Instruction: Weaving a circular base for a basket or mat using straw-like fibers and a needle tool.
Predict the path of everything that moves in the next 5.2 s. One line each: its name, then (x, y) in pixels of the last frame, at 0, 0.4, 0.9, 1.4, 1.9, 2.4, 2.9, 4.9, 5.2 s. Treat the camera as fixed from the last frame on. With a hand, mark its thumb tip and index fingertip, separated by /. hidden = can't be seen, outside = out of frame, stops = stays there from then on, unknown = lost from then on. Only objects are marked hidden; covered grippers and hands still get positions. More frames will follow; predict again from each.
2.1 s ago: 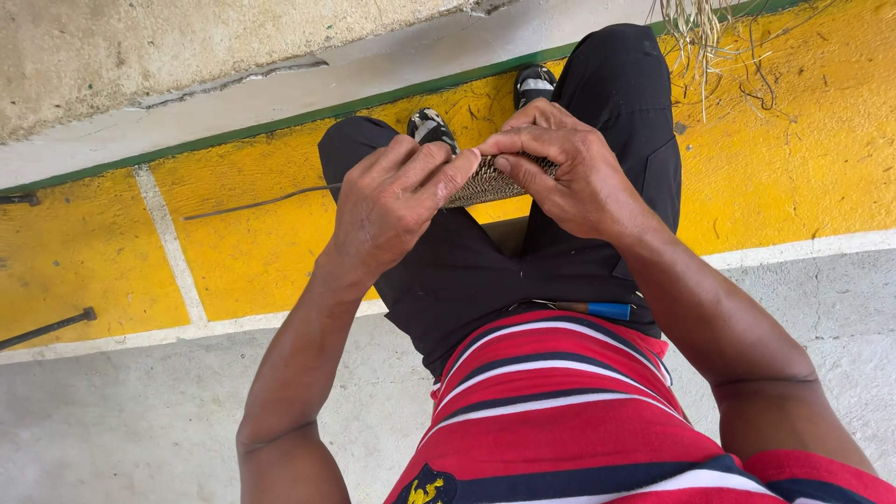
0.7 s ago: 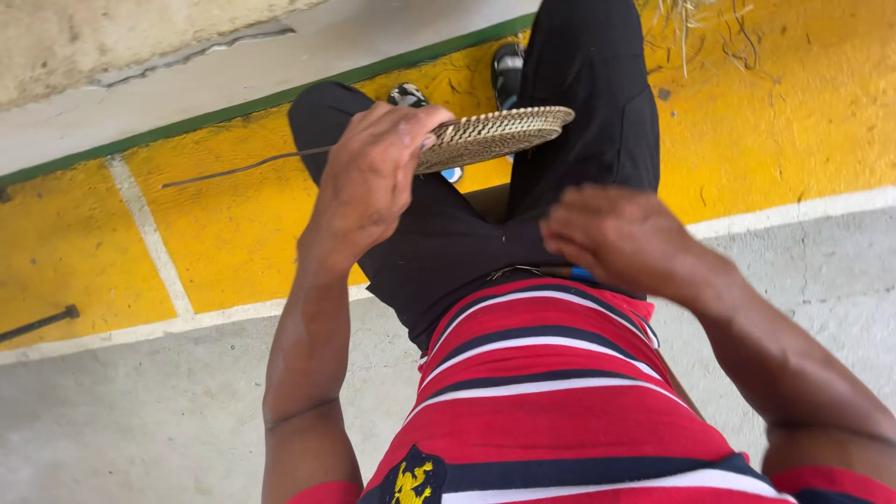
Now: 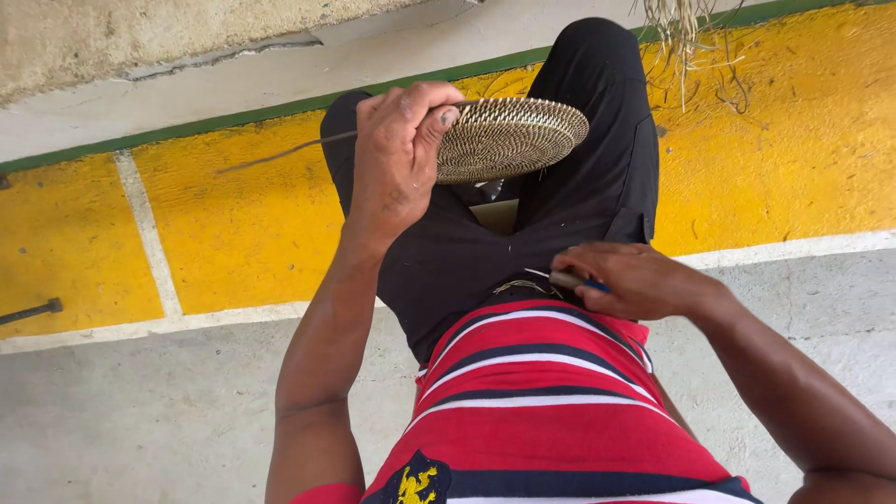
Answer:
round woven straw base: (483, 140) (457, 158) (456, 148) (465, 138) (463, 139) (470, 133) (446, 198) (474, 199) (474, 199)
blue-handled awl: (574, 281) (486, 170) (504, 189) (528, 185) (502, 171) (498, 173) (482, 81) stops
left hand: (454, 110)/(456, 100) (459, 136)/(458, 122) (447, 121)/(443, 115) (459, 117)/(458, 108) (457, 134)/(457, 122) (459, 139)/(461, 129) (427, 119)/(431, 118) (378, 109)/(380, 109) (383, 125)/(387, 117)
right hand: (584, 294)/(564, 270) (489, 165)/(484, 133) (503, 173)/(486, 149) (517, 183)/(514, 142) (505, 180)/(497, 144) (500, 177)/(492, 148) outside unknown

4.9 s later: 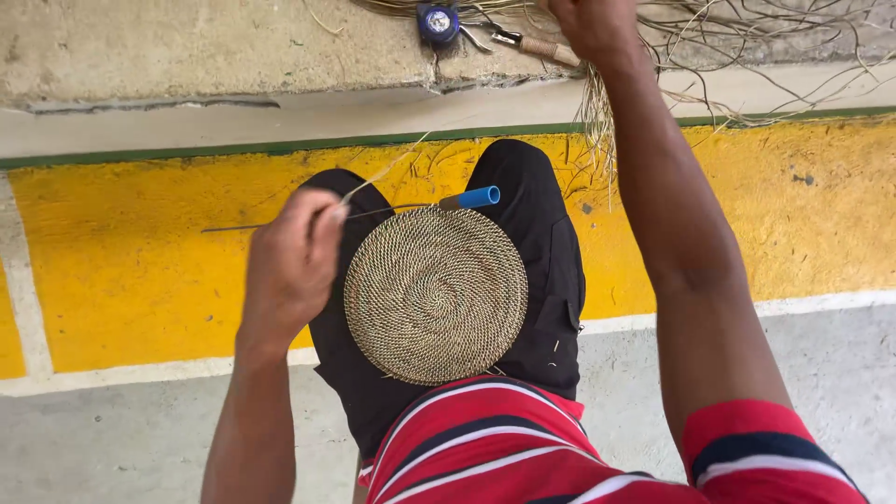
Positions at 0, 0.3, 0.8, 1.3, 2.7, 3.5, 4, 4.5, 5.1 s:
small wooden-handled knife: (539, 48) (452, 38) (344, 67) (491, 205) (462, 251) (474, 244) (495, 224) (502, 200) (532, 161)
thin straw fiber strand: (350, 197) (351, 185) (410, 173) (417, 172) (469, 243) (489, 245) (472, 230) (470, 255) (457, 255)
left hand: (345, 204)/(344, 203) (342, 216)/(346, 207) (381, 197)/(393, 198) (403, 197)/(417, 196) (455, 239)/(473, 259) (466, 250)/(482, 271) (450, 250)/(464, 262) (452, 273)/(455, 279) (408, 304)/(413, 309)

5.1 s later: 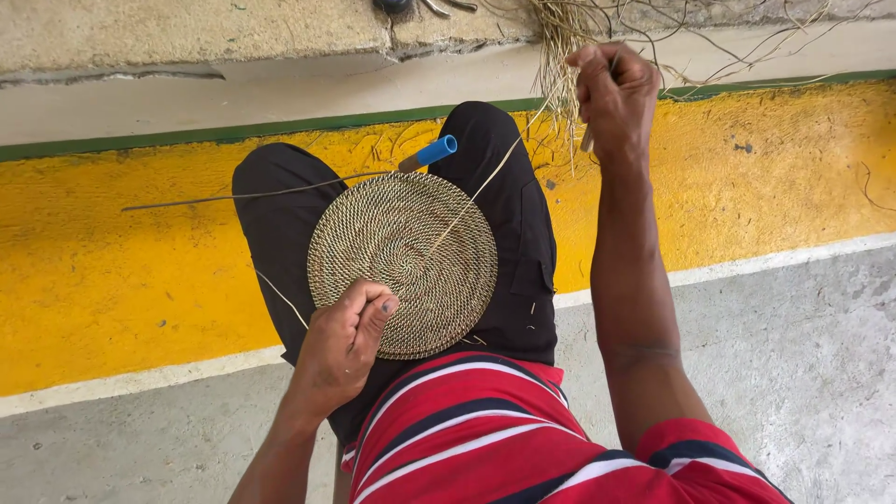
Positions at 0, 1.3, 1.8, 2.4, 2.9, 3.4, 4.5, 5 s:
small wooden-handled knife: (588, 134) (464, 236) (448, 208) (469, 218) (475, 210) (486, 201) (456, 227) (441, 198)
thin straw fiber strand: (435, 245) (351, 225) (367, 339) (368, 360) (368, 370) (366, 373) (333, 396) (310, 436)
left hand: (390, 299)/(392, 305) (366, 220)/(364, 209) (413, 223)/(433, 230) (430, 236)/(450, 256) (431, 242)/(449, 263) (431, 245)/(449, 267) (431, 249)/(432, 255) (412, 239)/(408, 236)
right hand: (583, 49)/(572, 71) (440, 190)/(416, 172) (452, 210)/(436, 197) (464, 230)/(461, 210) (467, 227)/(465, 208) (480, 221)/(478, 199) (458, 235)/(452, 224) (442, 210)/(436, 182)

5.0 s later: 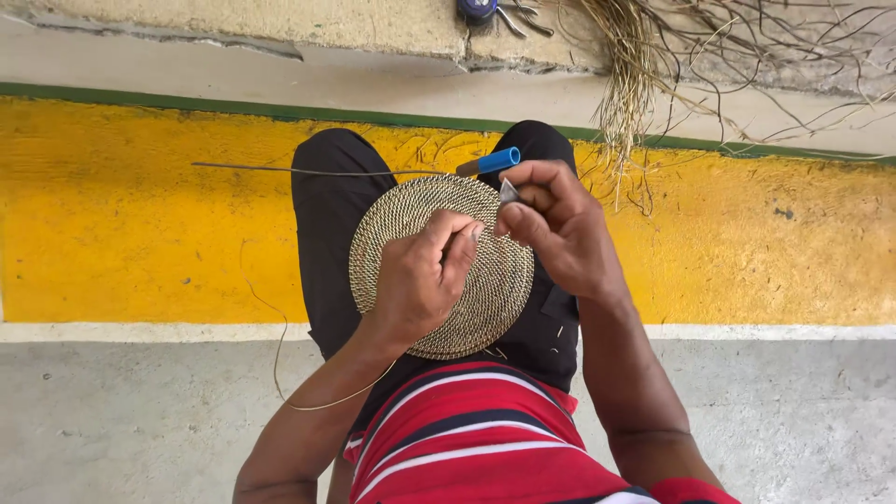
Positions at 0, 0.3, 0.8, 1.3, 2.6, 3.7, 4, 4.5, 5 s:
round woven straw base: (441, 266) (441, 266) (441, 266) (441, 266) (441, 266) (439, 221) (436, 209) (447, 184) (443, 190)
blue-handled awl: (487, 162) (487, 162) (487, 162) (487, 162) (487, 162) (536, 266) (530, 258) (485, 343) (484, 303)
small wooden-handled knife: (515, 196) (516, 198) (519, 214) (487, 229) hidden hidden hidden hidden hidden
thin straw fiber strand: (343, 400) (344, 400) (337, 404) (353, 379) (308, 382) (576, 216) (521, 245) (454, 281) (567, 225)
left hand: (480, 231)/(475, 227) (482, 234)/(477, 230) (469, 239)/(465, 237) (462, 237)/(463, 250) (477, 256)/(482, 240) (468, 171)/(481, 158) (495, 170)/(487, 156) (460, 98)/(447, 97) (456, 115)/(453, 105)
right hand: (514, 208)/(513, 178) (512, 209)/(515, 185) (517, 225)/(513, 200) (491, 229)/(479, 216) (505, 259)/(493, 272) (567, 219)/(562, 214) (550, 223)/(545, 222) (488, 318)/(489, 313) (509, 175)/(534, 175)

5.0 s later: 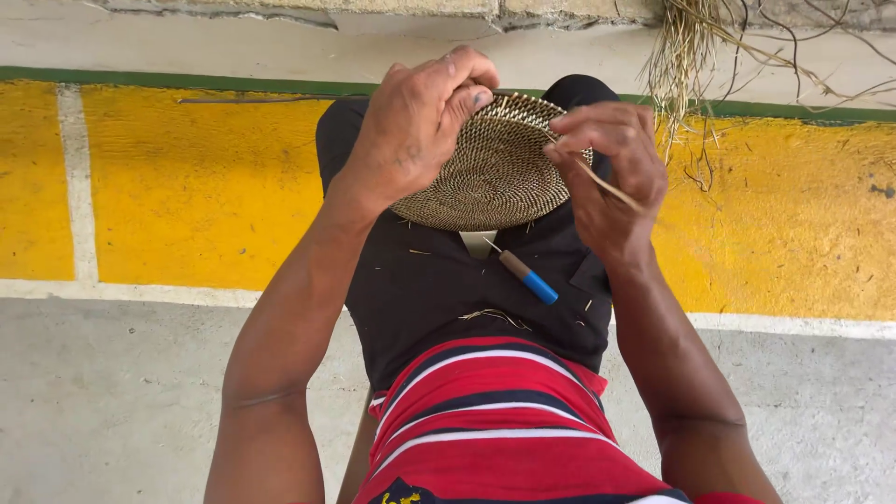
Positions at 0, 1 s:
round woven straw base: (479, 160) (506, 175)
blue-handled awl: (526, 276) (555, 229)
thin straw fiber strand: (613, 192) (649, 301)
left hand: (492, 87)/(490, 77) (498, 123)/(505, 104)
right hand: (551, 145)/(575, 141) (546, 256)/(563, 241)

